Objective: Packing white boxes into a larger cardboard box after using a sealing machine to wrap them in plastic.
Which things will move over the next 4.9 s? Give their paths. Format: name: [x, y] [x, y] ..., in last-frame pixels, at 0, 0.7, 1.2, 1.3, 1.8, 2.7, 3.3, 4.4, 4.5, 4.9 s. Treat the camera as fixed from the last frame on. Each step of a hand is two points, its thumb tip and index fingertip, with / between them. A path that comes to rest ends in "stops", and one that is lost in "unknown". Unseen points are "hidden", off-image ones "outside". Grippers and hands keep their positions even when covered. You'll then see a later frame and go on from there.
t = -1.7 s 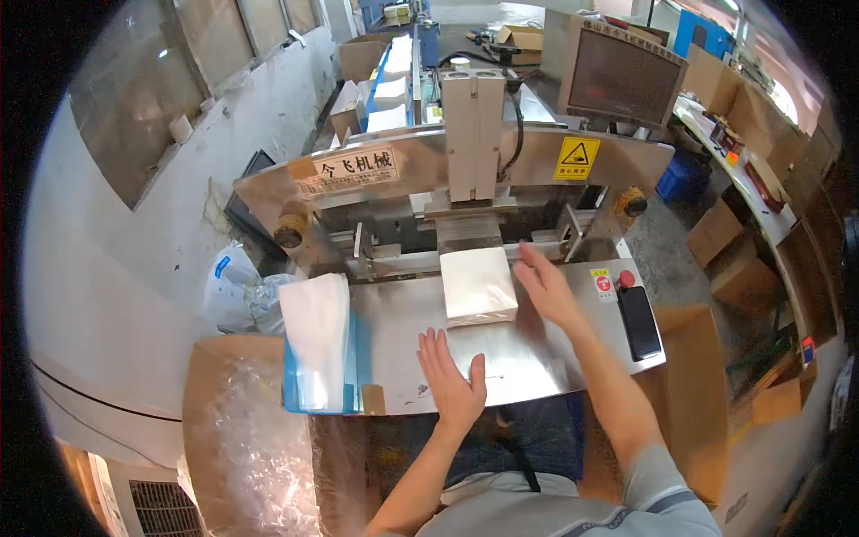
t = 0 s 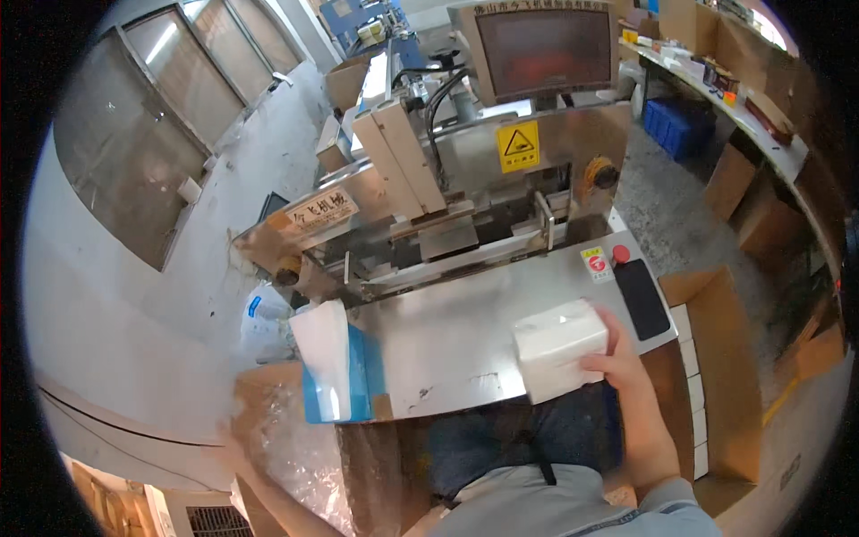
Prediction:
white wrapped napkin pack: [560, 350] [588, 337] [722, 342] [719, 353] [689, 332] [692, 329] stops
clear plastic bag: hidden hidden hidden hidden hidden [334, 346] [489, 374] [500, 370] [494, 365] [475, 302]
left hand: [232, 410]/[228, 413] [569, 351]/[558, 320] [542, 354]/[532, 323] [546, 355]/[536, 324] [548, 360]/[539, 328] [315, 334]/[314, 338] [473, 385]/[477, 372] [473, 367]/[468, 367] [468, 351]/[462, 353] [454, 257]/[452, 263]
right hand: [593, 366]/[598, 305] [641, 360]/[631, 334] [726, 346]/[723, 346] [720, 347]/[717, 349] [698, 340]/[702, 346] [697, 317]/[689, 307] [515, 356]/[512, 338] [541, 361]/[547, 354] [537, 342]/[544, 336] [502, 256]/[510, 254]

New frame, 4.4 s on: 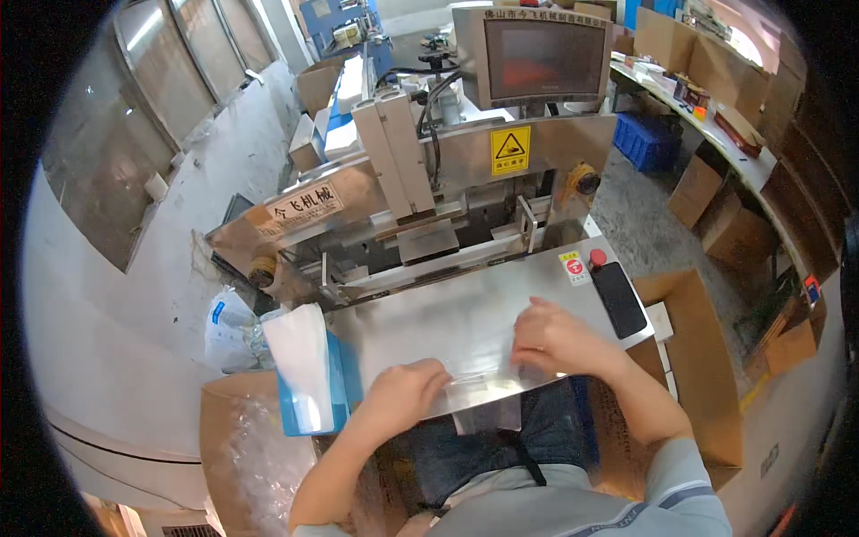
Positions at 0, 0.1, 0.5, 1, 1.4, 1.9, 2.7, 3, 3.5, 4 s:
white wrapped napkin pack: hidden hidden hidden hidden hidden hidden [441, 296] [441, 296] [437, 294] [522, 334]
clear plastic bag: [481, 380] [472, 376] [440, 312] [446, 300] [443, 298] [443, 293] hidden hidden hidden hidden
left hand: [453, 379]/[446, 380] [444, 363]/[437, 366] [416, 265]/[413, 273] [458, 310]/[438, 287] [496, 360]/[465, 335] [492, 363]/[464, 342] [462, 361]/[421, 343] [455, 360]/[419, 342] [417, 300]/[413, 304] [523, 389]/[537, 361]
right hand: [521, 367]/[526, 360] [513, 348]/[519, 342] [467, 263]/[474, 261] [446, 273]/[444, 244] [443, 270]/[442, 238] [440, 260]/[443, 227] [477, 263]/[477, 245] [512, 316]/[509, 301] [467, 303]/[474, 283] [553, 314]/[530, 315]

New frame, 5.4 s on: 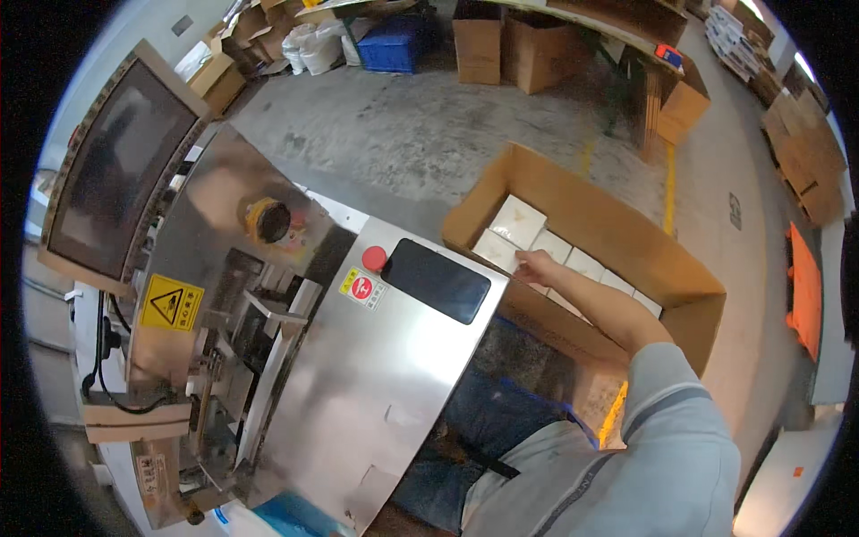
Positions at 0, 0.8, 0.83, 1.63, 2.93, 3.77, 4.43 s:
clear plastic bag: hidden [283, 532] [278, 534] [381, 518] [300, 416] [288, 417] [285, 408]
left hand: outside outside outside [368, 507]/[369, 504] [256, 395]/[256, 391] [373, 440]/[336, 439] [355, 456]/[317, 466]
right hand: [516, 251]/[517, 262] [530, 252]/[520, 239] [529, 254]/[518, 239] [357, 498]/[356, 488] [268, 357]/[272, 349] [279, 396]/[256, 368] [255, 393]/[242, 364]

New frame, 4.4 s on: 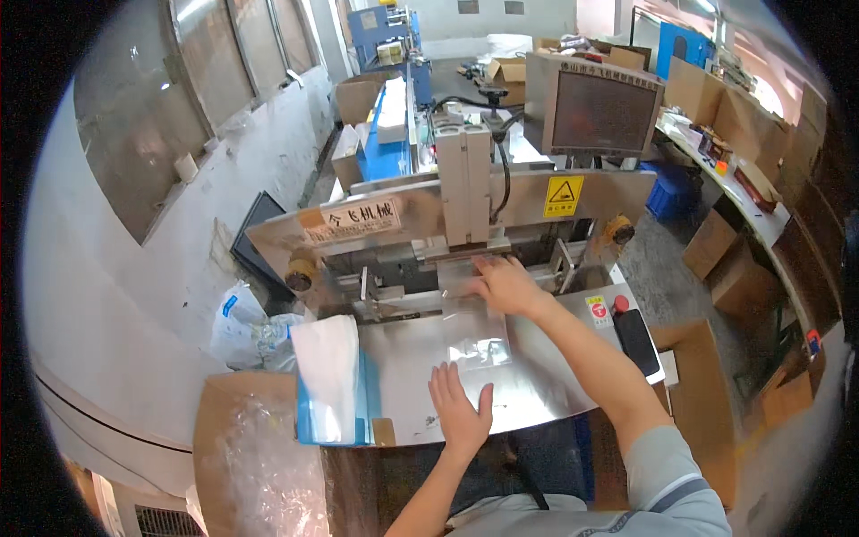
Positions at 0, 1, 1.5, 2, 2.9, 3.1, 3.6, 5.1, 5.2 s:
white wrapped napkin pack: hidden [475, 323] [490, 333] [598, 382] [663, 409] [660, 407] hidden hidden hidden
clear plastic bag: hidden hidden hidden hidden hidden hidden [317, 374] [530, 443] [517, 432]
left hand: [493, 388]/[456, 367] [468, 362]/[438, 350] [487, 339]/[465, 336] [538, 404]/[533, 376] [384, 324]/[377, 313] [281, 355]/[280, 350] [297, 359]/[289, 359] [517, 438]/[519, 411] [522, 442]/[526, 415]
right hand: [475, 285]/[482, 262] [520, 341]/[524, 321] [519, 344]/[522, 326] [623, 391]/[621, 368] [657, 421]/[653, 426] [659, 424]/[658, 429] [677, 383]/[676, 380] [536, 434]/[541, 426] [531, 436]/[535, 428]

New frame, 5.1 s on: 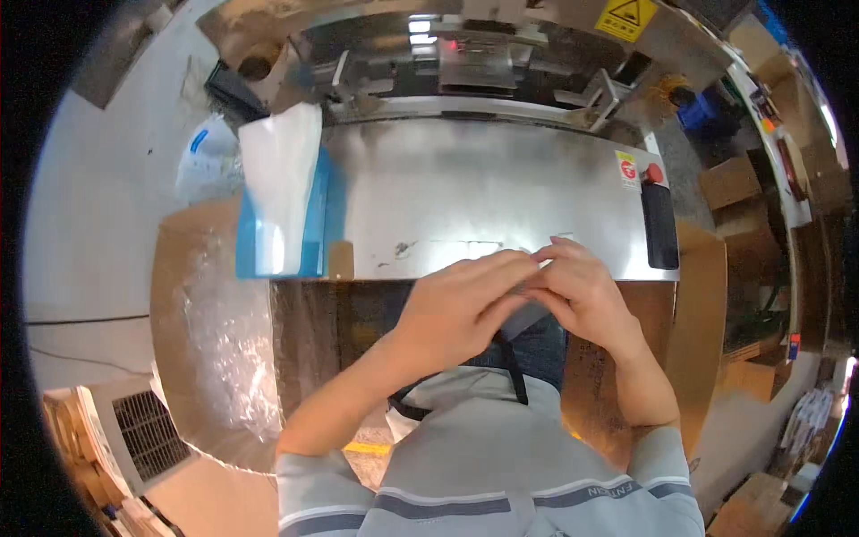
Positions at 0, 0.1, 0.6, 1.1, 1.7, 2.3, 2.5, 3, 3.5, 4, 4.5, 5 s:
white wrapped napkin pack: hidden hidden hidden hidden hidden hidden hidden hidden [481, 135] [481, 135] [474, 136] [538, 223]
clear plastic bag: [526, 306] [511, 286] [490, 259] [483, 148] [471, 147] [471, 141] [473, 140] [476, 138] hidden hidden hidden hidden
left hand: [511, 295]/[520, 256] [516, 303]/[529, 264] [464, 225]/[454, 225] [471, 81]/[458, 79] [511, 223]/[490, 182] [509, 233]/[488, 200] [510, 233]/[489, 200] [491, 225]/[450, 185] unknown
right hand: [536, 294]/[544, 286] [528, 296]/[535, 286] [553, 230]/[554, 226] [530, 88]/[535, 90] [486, 113]/[492, 82] [483, 111]/[493, 83] [481, 106]/[494, 81] [480, 89]/[495, 66] [509, 101]/[517, 79] [548, 199]/[551, 176] [511, 145]/[515, 136] [563, 238]/[573, 189]

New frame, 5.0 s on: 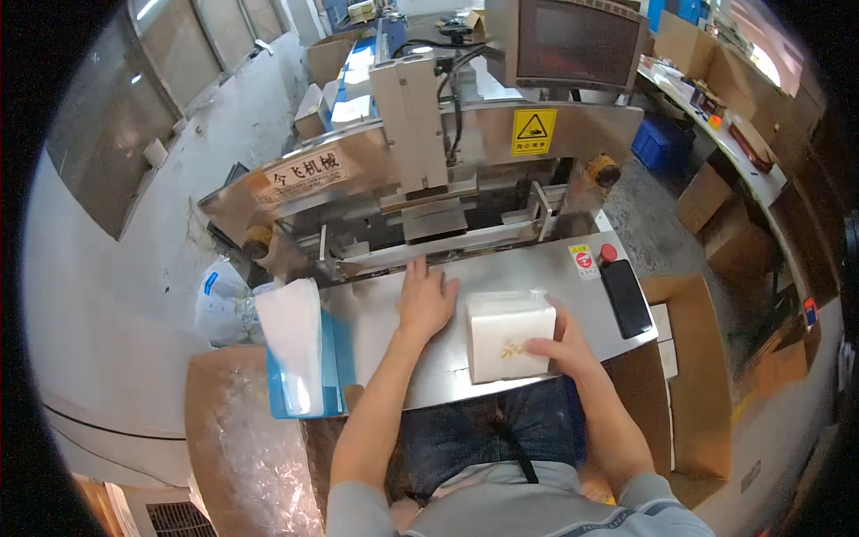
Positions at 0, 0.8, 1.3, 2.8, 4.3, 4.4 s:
white wrapped napkin pack: [510, 336] [544, 343] [504, 354] hidden hidden hidden
clear plastic bag: hidden hidden hidden [266, 336] [486, 411] [482, 416]
left hand: [451, 279]/[438, 263] [197, 432]/[175, 429] [509, 390]/[463, 351] [242, 330]/[229, 317] [495, 400]/[496, 373] [497, 397]/[500, 372]
right hand: [531, 344]/[536, 296] [586, 344]/[555, 329] [549, 363]/[533, 338] [641, 384]/[640, 388] [503, 398]/[509, 388] [505, 391]/[509, 382]

